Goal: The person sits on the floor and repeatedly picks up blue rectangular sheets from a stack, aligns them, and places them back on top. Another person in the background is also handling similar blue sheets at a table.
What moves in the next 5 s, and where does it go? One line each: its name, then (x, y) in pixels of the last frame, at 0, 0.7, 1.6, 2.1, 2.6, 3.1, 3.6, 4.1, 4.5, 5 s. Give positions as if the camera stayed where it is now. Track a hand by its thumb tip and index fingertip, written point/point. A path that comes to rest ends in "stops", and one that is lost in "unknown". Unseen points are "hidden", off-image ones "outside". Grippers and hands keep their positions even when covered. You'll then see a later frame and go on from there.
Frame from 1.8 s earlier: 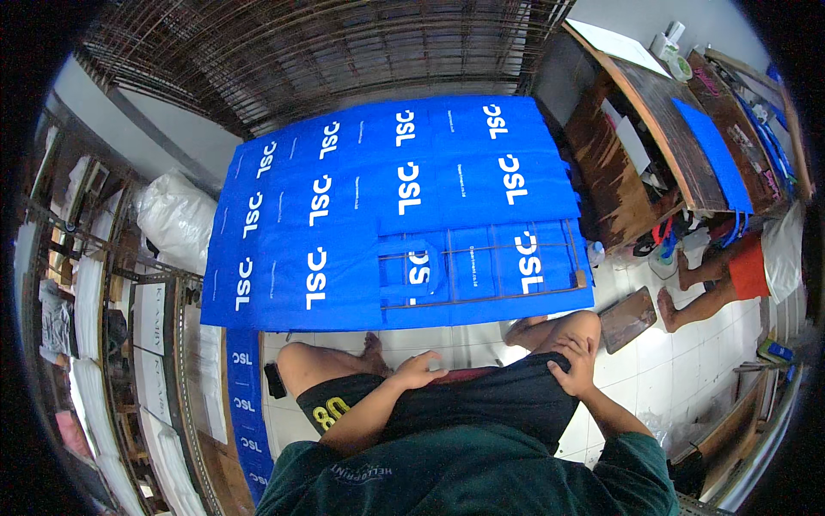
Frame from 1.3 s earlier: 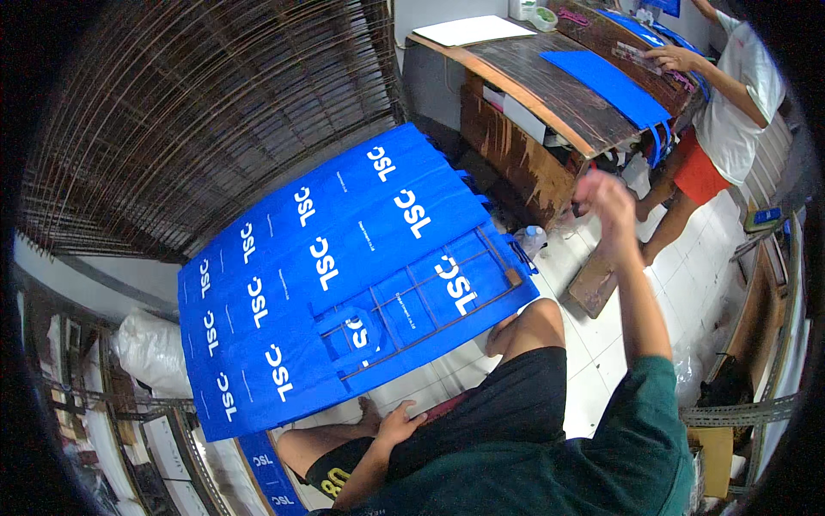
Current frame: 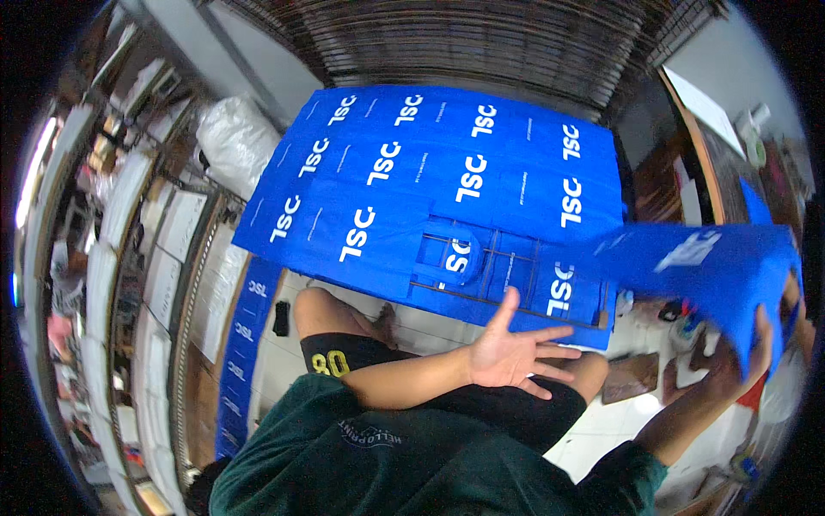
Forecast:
blue tote bag with white logo: (693, 262) (459, 228) (447, 253) stops
left hand: (508, 290)/(571, 331) (373, 266)/(367, 239) (380, 280)/(373, 262) (378, 282)/(371, 264) (377, 283)/(370, 265) (375, 287)/(349, 256) (445, 364)/(447, 347) stops
right hand: (762, 313)/(762, 286) (548, 285)/(577, 246) (526, 295)/(539, 288) (533, 292)/(546, 289) (571, 296)/(585, 297) (579, 305)/(595, 305) (584, 323)/(583, 302) outside outside outside

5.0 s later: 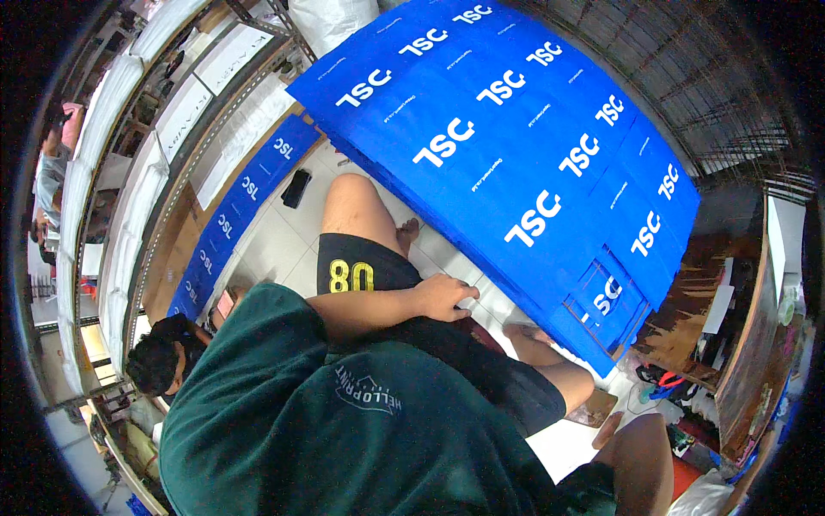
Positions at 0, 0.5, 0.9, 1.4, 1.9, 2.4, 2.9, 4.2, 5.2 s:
left hand: (467, 315)/(474, 298) (461, 315)/(470, 295) (454, 317)/(463, 296) (448, 319)/(457, 298) (452, 320)/(459, 297) (456, 316)/(461, 294) stops
right hand: outside outside (540, 371)/(551, 344) (549, 389)/(560, 386) (555, 388)/(564, 387) stops

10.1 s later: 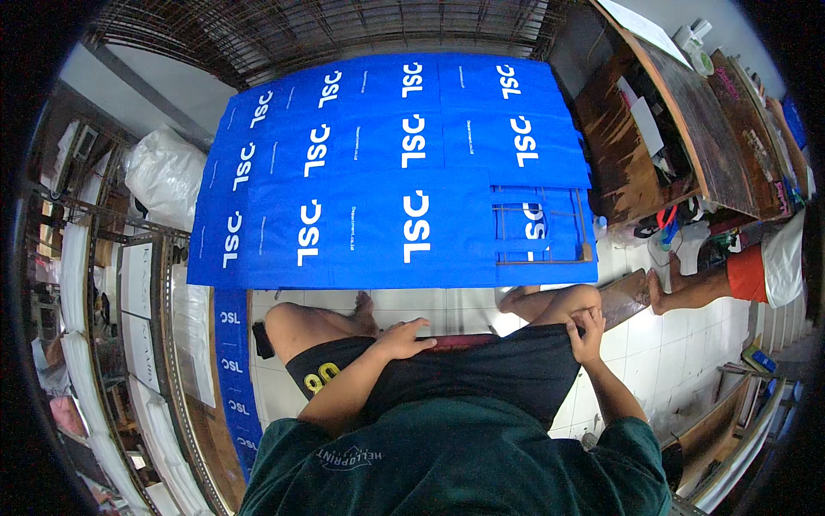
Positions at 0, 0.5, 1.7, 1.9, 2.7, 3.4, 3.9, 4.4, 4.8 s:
left hand: (434, 343)/(426, 324) (434, 342)/(426, 323) (419, 328)/(417, 329) (429, 355)/(410, 353) (429, 345)/(415, 318) (442, 351)/(427, 332) stops
right hand: (571, 323)/(576, 318) (570, 324)/(575, 319) (564, 326)/(570, 319) (564, 326)/(570, 319) (759, 197)/(750, 191) (712, 176)/(717, 178) (722, 168)/(730, 176) (708, 172)/(715, 173) (710, 172)/(716, 173)

